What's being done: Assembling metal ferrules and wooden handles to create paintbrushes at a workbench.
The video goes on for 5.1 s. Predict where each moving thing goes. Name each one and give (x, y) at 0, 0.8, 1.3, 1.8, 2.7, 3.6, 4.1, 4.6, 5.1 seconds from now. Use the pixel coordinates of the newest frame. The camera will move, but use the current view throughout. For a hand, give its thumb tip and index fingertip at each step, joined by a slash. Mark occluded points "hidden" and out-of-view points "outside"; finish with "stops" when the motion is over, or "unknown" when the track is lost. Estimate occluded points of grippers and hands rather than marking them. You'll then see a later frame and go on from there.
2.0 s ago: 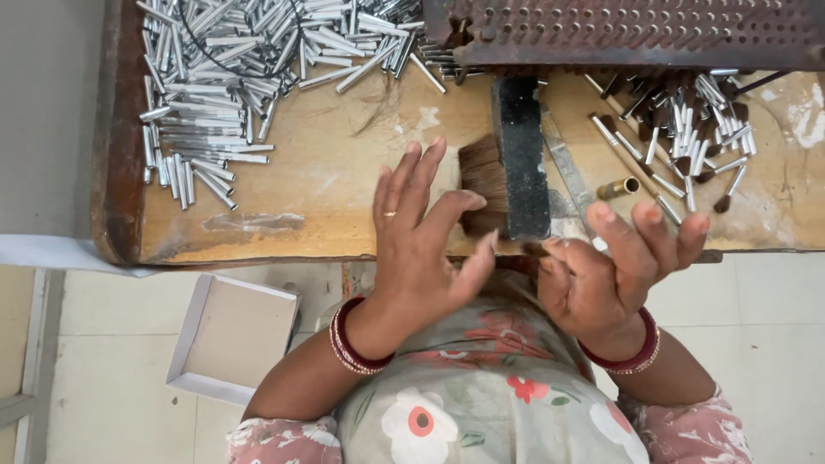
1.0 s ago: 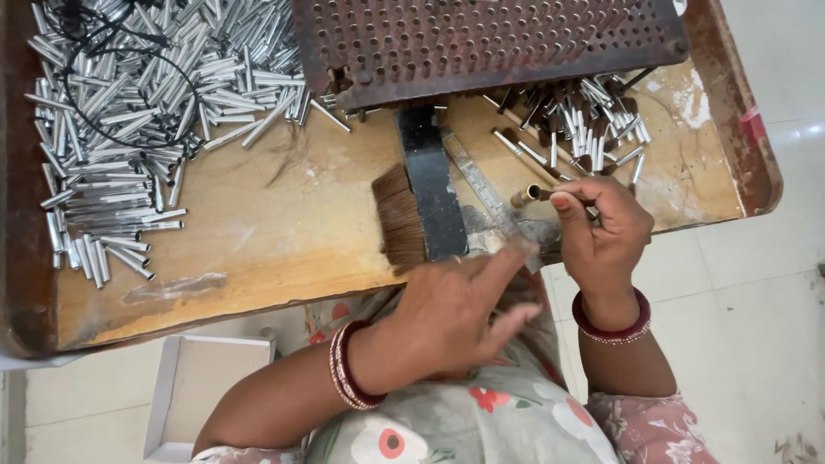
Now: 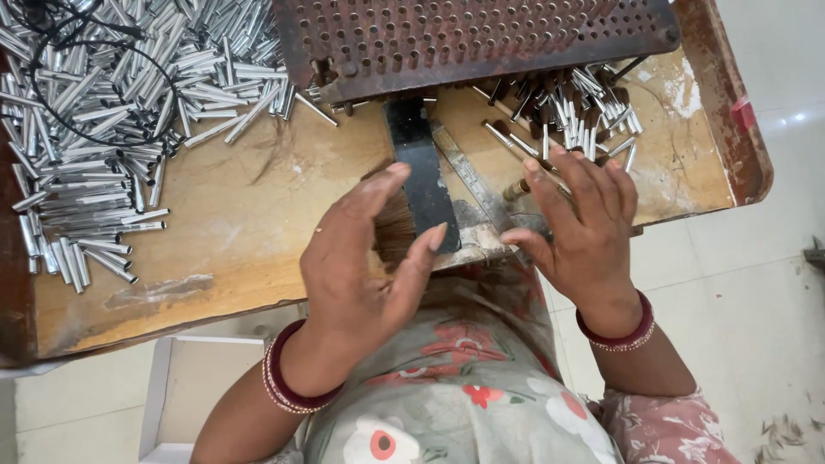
brass cylindrical bristle mould: (516, 191) (532, 198) (533, 194) (538, 194) (524, 198) stops
silver metal ferrule: (209, 134) (209, 134) (209, 134) (209, 134) (209, 134) (209, 134) (209, 134) (343, 213) (471, 288)
small tuft of brown bristles: hidden hidden hidden hidden (522, 260) (480, 271) (506, 258) (517, 256) (512, 286)
left hand: (436, 235)/(399, 177) (357, 227)/(352, 251) (361, 220)/(343, 211) (364, 223)/(346, 214) (506, 264)/(514, 260) (481, 286)/(481, 296) (322, 198)/(327, 179) (207, 164)/(214, 141) (492, 304)/(496, 292)
right hand: (503, 234)/(546, 159) (515, 201)/(536, 188) (515, 201)/(536, 188) (520, 199)/(538, 181) (553, 268)/(543, 253) (494, 313)/(502, 260) (519, 257)/(525, 249) (526, 254)/(532, 248) (531, 284)/(529, 271)

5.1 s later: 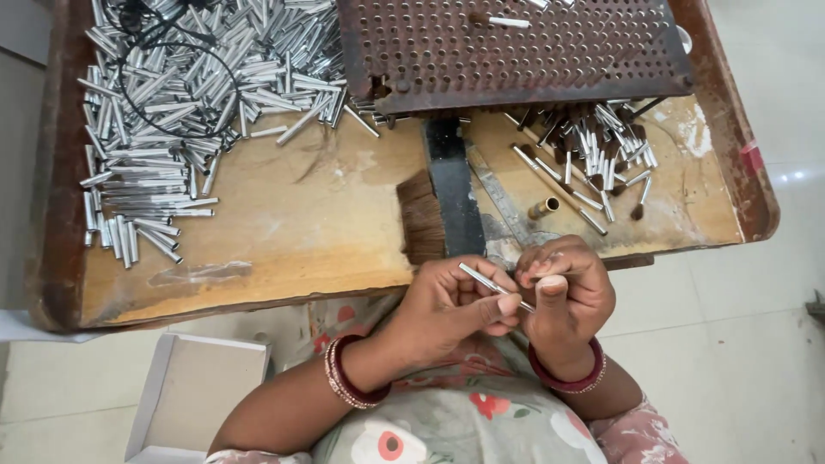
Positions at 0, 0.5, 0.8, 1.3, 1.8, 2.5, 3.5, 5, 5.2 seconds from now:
silver metal ferrule: (487, 282) (502, 279) (500, 290) (505, 299) (494, 293) (513, 297) (425, 234) (502, 310) (501, 312)
small tuft of brown bristles: (530, 280) (531, 274) (519, 284) (517, 296) hidden hidden hidden hidden hidden
left hand: (508, 297)/(512, 287) (489, 286)/(495, 272) (485, 290)/(486, 279) (483, 299)/(487, 284) (477, 297)/(478, 285) (473, 298)/(484, 284) (426, 243)/(423, 233) (486, 300)/(489, 291) (478, 295)/(483, 294)
right hand: (550, 277)/(547, 267) (561, 279)/(552, 269) (545, 287)/(537, 282) (523, 305)/(540, 287) (528, 316)/(537, 280) (520, 294)/(533, 285) (574, 192)/(584, 185) (505, 323)/(517, 303) (505, 325)/(514, 306)

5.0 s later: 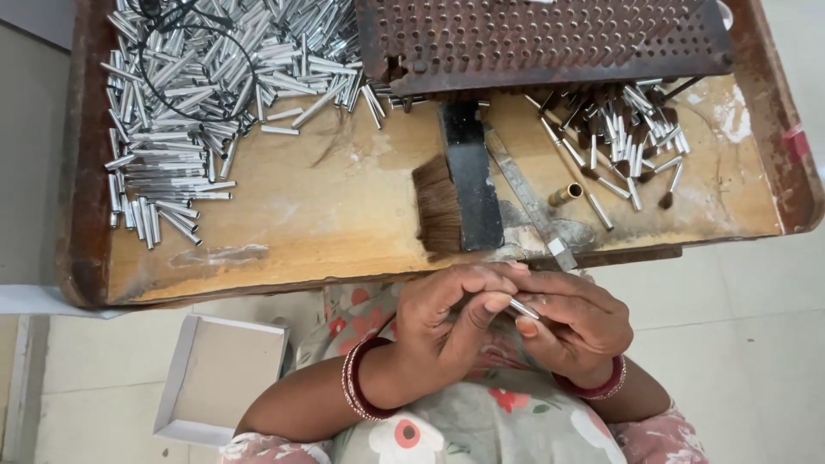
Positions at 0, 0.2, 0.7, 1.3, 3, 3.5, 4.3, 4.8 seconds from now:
small tuft of brown bristles: hidden hidden (505, 290) (531, 289) hidden hidden hidden hidden
left hand: (503, 296)/(506, 287) (495, 291)/(500, 290) (508, 303)/(512, 298) (537, 321)/(534, 309) outside (447, 265)/(440, 178) (391, 253)/(368, 210) (429, 260)/(423, 239)
right hand: (522, 320)/(534, 300) (521, 323)/(531, 303) (514, 319)/(529, 305) (536, 329)/(557, 313) (621, 187)/(655, 160) (570, 232)/(587, 221) (443, 249)/(444, 243) (446, 237)/(457, 235)

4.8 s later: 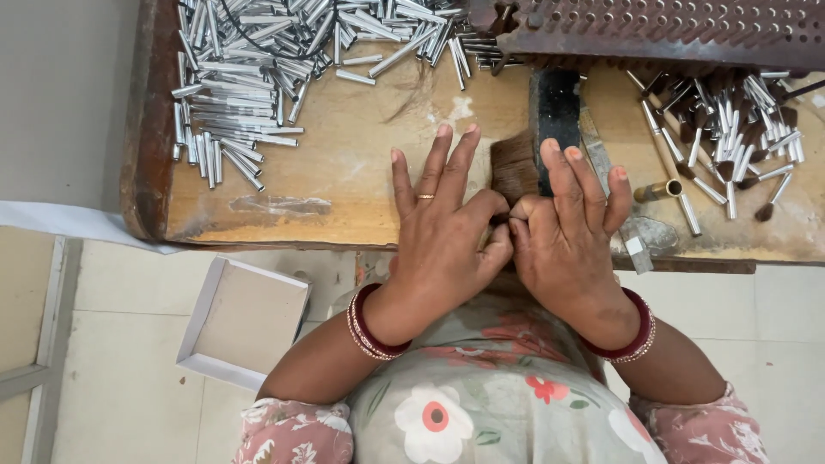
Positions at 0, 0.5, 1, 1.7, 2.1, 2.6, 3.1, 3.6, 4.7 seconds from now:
small tuft of brown bristles: (503, 219) (575, 260) (684, 243) (693, 202) hidden hidden hidden hidden (654, 264)
left hand: (499, 232)/(497, 210) (568, 261)/(557, 258) (566, 255)/(555, 267) (641, 213)/(715, 143) (653, 217)/(712, 129) (488, 169)/(476, 172) (491, 172)/(487, 177) (497, 174)/(488, 170) (640, 261)/(630, 266)
right hand: (518, 213)/(530, 213) (585, 268)/(602, 261) (714, 244)/(713, 232) (692, 203)/(699, 197) (642, 240)/(726, 170) (639, 202)/(674, 192) (637, 199)/(669, 193) (635, 200)/(671, 188) (685, 283)/(665, 265)

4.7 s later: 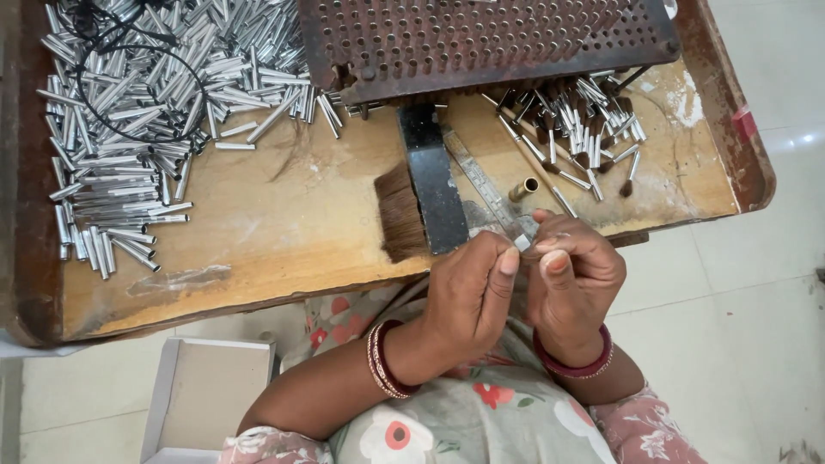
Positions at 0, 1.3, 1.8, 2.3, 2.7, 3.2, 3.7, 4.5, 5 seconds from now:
thin wooden handle with metal tip: (538, 168) (538, 168) (538, 168) (538, 168) (538, 168) (538, 168) (538, 168) (546, 282) (494, 279)
silver metal ferrule: (235, 146) (413, 206) (500, 281) (495, 285) (489, 290) (488, 288) (474, 284) (405, 237) (416, 244)
small tuft of brown bristles: (530, 253) (528, 257) (517, 260) (513, 281) hidden hidden hidden hidden hidden
left hand: (514, 254)/(512, 260) (377, 228)/(407, 189) (487, 292)/(492, 275) (482, 286)/(475, 272) (475, 291)/(471, 278) (477, 291)/(472, 279) (472, 295)/(470, 272) (402, 246)/(405, 231) (419, 251)/(420, 240)
right hand: (558, 263)/(544, 250) (549, 255)/(550, 245) (545, 272)/(539, 260) (524, 282)/(527, 273) (501, 307)/(517, 265) (516, 360)/(527, 248) (511, 281)/(513, 264) (569, 271)/(584, 264) (528, 281)/(532, 274)

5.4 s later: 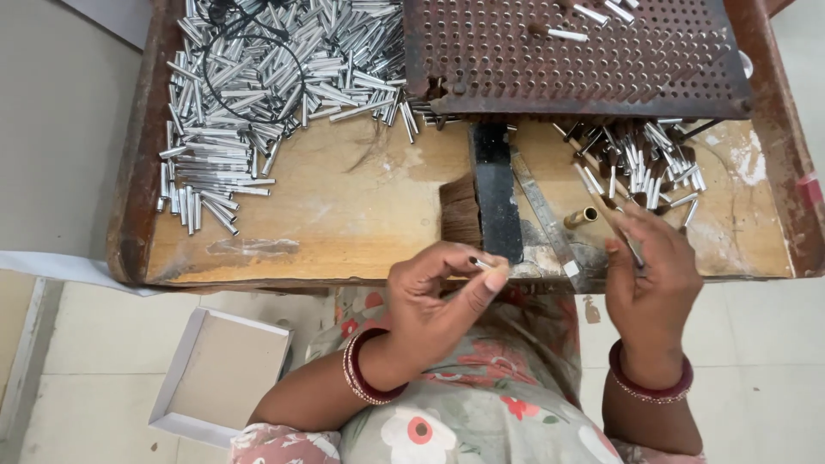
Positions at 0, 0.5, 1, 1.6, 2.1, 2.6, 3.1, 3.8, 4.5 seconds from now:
thin wooden handle with metal tip: (608, 215) (599, 195) stops
silver metal ferrule: (486, 266) (531, 307) (523, 315) (519, 303) (541, 312) (530, 320) (546, 313) (588, 306) hidden
small tuft of brown bristles: hidden hidden hidden (507, 289) (529, 295) (535, 295) (543, 294) (577, 283) hidden
left hand: (490, 272)/(479, 267) (516, 307)/(518, 289) (498, 291)/(500, 293) (528, 314)/(524, 308) (517, 308)/(526, 284) (505, 293)/(508, 297) (541, 318)/(537, 306) (547, 339)/(523, 322) (465, 277)/(471, 203)
right hand: (609, 237)/(620, 222) (531, 320)/(540, 301) (527, 329)/(537, 313) (524, 335)/(530, 321) (534, 324)/(546, 306) (525, 328)/(538, 314) (538, 343)/(560, 323) (597, 306)/(595, 297) (534, 245)/(546, 229)

